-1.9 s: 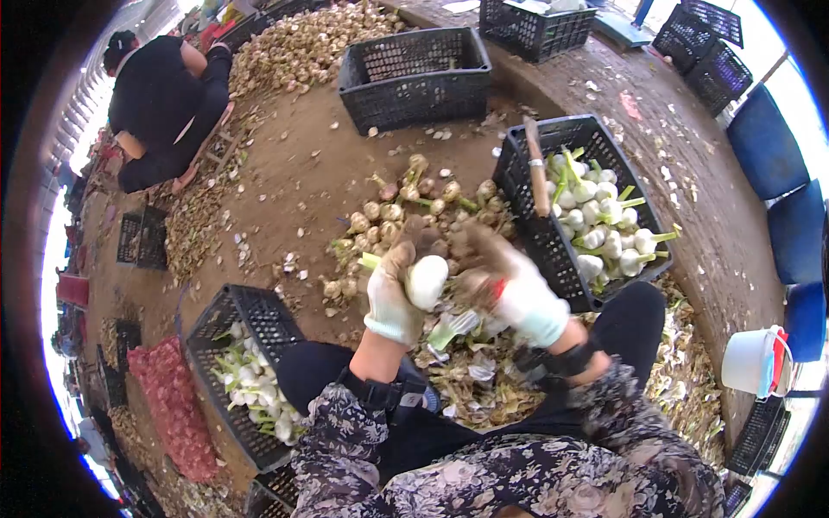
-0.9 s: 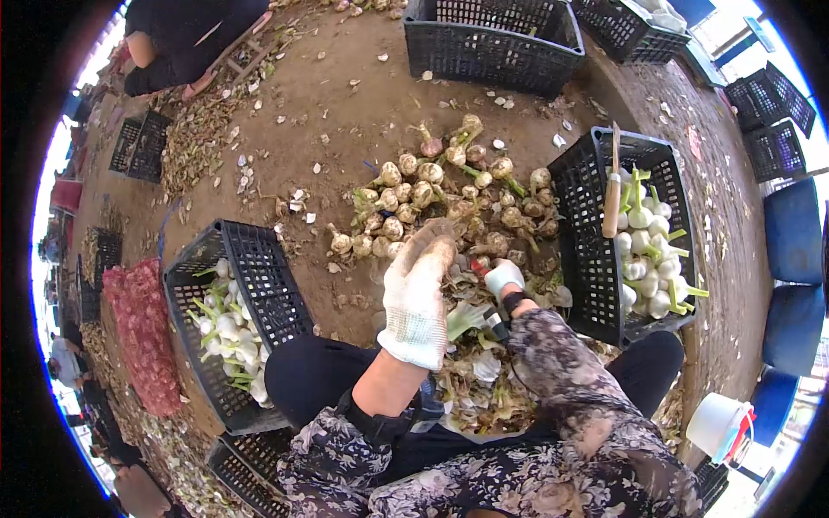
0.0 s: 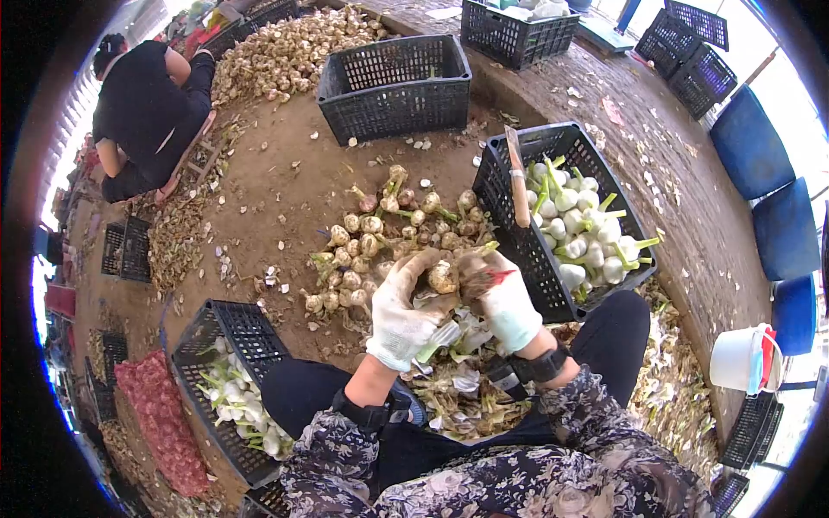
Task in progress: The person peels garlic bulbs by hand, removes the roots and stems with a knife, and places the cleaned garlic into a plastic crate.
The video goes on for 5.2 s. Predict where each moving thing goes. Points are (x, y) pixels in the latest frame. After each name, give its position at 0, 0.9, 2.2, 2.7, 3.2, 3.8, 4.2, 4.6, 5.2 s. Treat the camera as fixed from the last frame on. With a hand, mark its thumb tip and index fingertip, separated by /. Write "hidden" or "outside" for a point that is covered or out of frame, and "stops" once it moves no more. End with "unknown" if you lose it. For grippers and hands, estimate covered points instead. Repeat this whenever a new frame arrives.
small garlic bulb with thin green stem: (443, 276) (431, 281) (427, 278) (440, 283) (421, 279) stops
small red-handled knife: (495, 278) (473, 269) (458, 282) (507, 265) (518, 280) (480, 276) (484, 251) (497, 258) (444, 300)
left hand: (448, 299)/(431, 255) (427, 280)/(425, 252) (426, 277)/(422, 247) (423, 275)/(434, 255) (434, 295)/(422, 251) (429, 298)/(418, 253) (425, 298)/(410, 252) (430, 300)/(416, 248) (438, 298)/(415, 243)
right hand: (465, 269)/(461, 262) (456, 271)/(451, 260) (454, 279)/(449, 261) (466, 295)/(463, 279) (489, 288)/(476, 281) (442, 277)/(445, 273) (467, 254)/(469, 251) (461, 271)/(456, 267) (447, 289)/(452, 271)

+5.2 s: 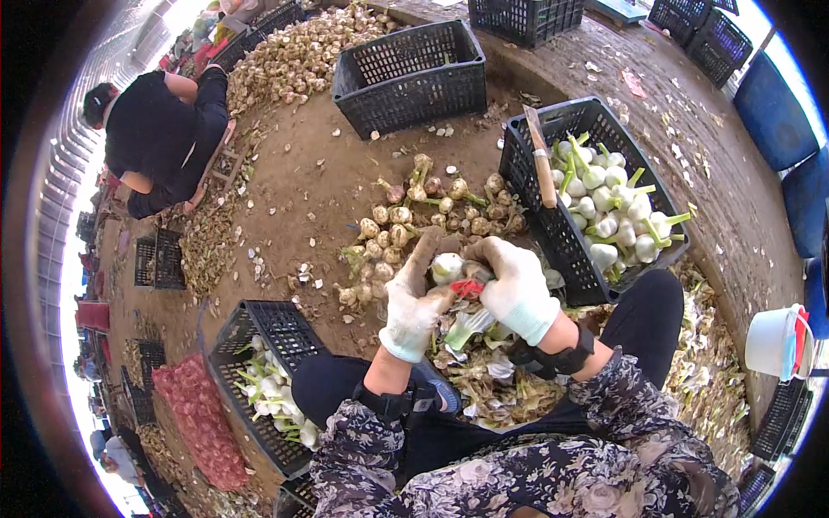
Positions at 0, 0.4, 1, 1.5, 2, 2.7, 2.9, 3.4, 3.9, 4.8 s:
small garlic bulb with thin green stem: (447, 269) (424, 285) (408, 295) (440, 284) hidden hidden hidden hidden hidden hidden
large garlic bulb with thick green stem: hidden hidden hidden hidden (432, 240) (436, 274) (425, 256) (426, 260) (415, 265) (414, 272)
small red-handled knife: (466, 287) (490, 265) (511, 255) (468, 270) (417, 248) (498, 240) (492, 252) (499, 250) (465, 267) (498, 271)
left hand: (459, 285)/(435, 231) (392, 263)/(408, 229) (372, 265)/(405, 233) (395, 268)/(367, 245) (308, 291)/(287, 272) (420, 274)/(428, 251) (445, 277)/(407, 233) (451, 284)/(400, 234) (419, 269)/(407, 242) (435, 282)/(415, 237)
right hand: (469, 275)/(473, 257) (485, 265)/(488, 264) (489, 272)/(482, 265) (441, 284)/(433, 271) (420, 252)/(432, 243) (460, 239)/(452, 224) (456, 256)/(451, 238) (452, 252)/(448, 240) (448, 265)/(444, 244) (470, 276)/(462, 263)

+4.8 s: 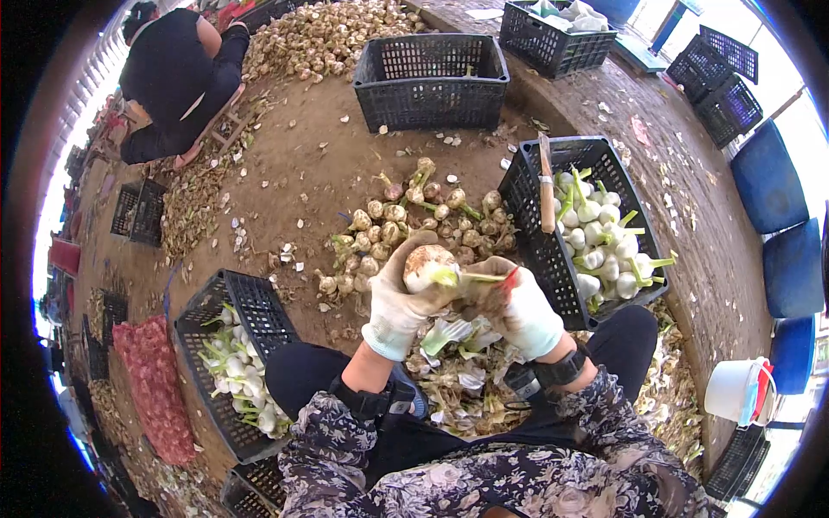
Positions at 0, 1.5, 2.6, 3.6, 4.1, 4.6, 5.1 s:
large garlic bulb with thick green stem: (429, 269) (452, 282) (454, 283) (429, 282) (429, 287) (418, 287) (426, 291)
small red-handled knife: (508, 281) (499, 279) (506, 269) (494, 267) (500, 275) (501, 272) (488, 272)
left hand: (453, 282)/(434, 236) (454, 303)/(454, 247) (448, 295)/(441, 240) (414, 268)/(414, 224) (416, 278)/(422, 227) (395, 271)/(410, 213) (406, 276)/(424, 215)
right hand: (482, 282)/(474, 269) (474, 268)/(477, 262) (492, 268)/(498, 263) (478, 268)/(479, 264) (465, 280)/(457, 281) (480, 271)/(475, 278) (465, 275)/(444, 272)

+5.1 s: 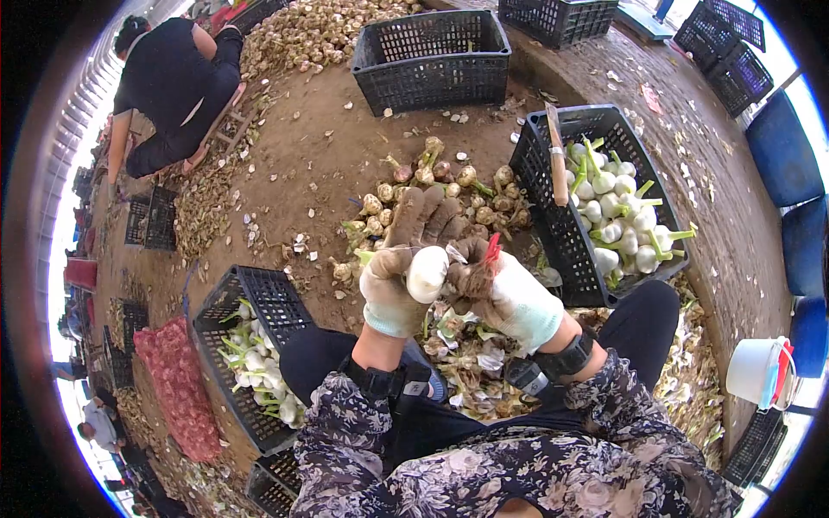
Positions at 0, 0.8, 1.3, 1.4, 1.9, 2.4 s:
large garlic bulb with thick green stem: (427, 273) (437, 240) (448, 265) (443, 257) (450, 258) (452, 258)
small red-handled knife: (492, 250) (501, 254) (495, 262) (504, 257) (512, 251) (483, 250)
left hand: (404, 258)/(423, 194) (390, 219)/(422, 212) (415, 230)/(443, 236) (416, 229)/(442, 236) (427, 232)/(447, 242) (432, 237)/(454, 241)
right hand: (467, 255)/(446, 252) (467, 242)/(465, 228) (462, 251)/(462, 232) (464, 250)/(464, 232) (474, 248)/(471, 235) (469, 234)/(470, 221)

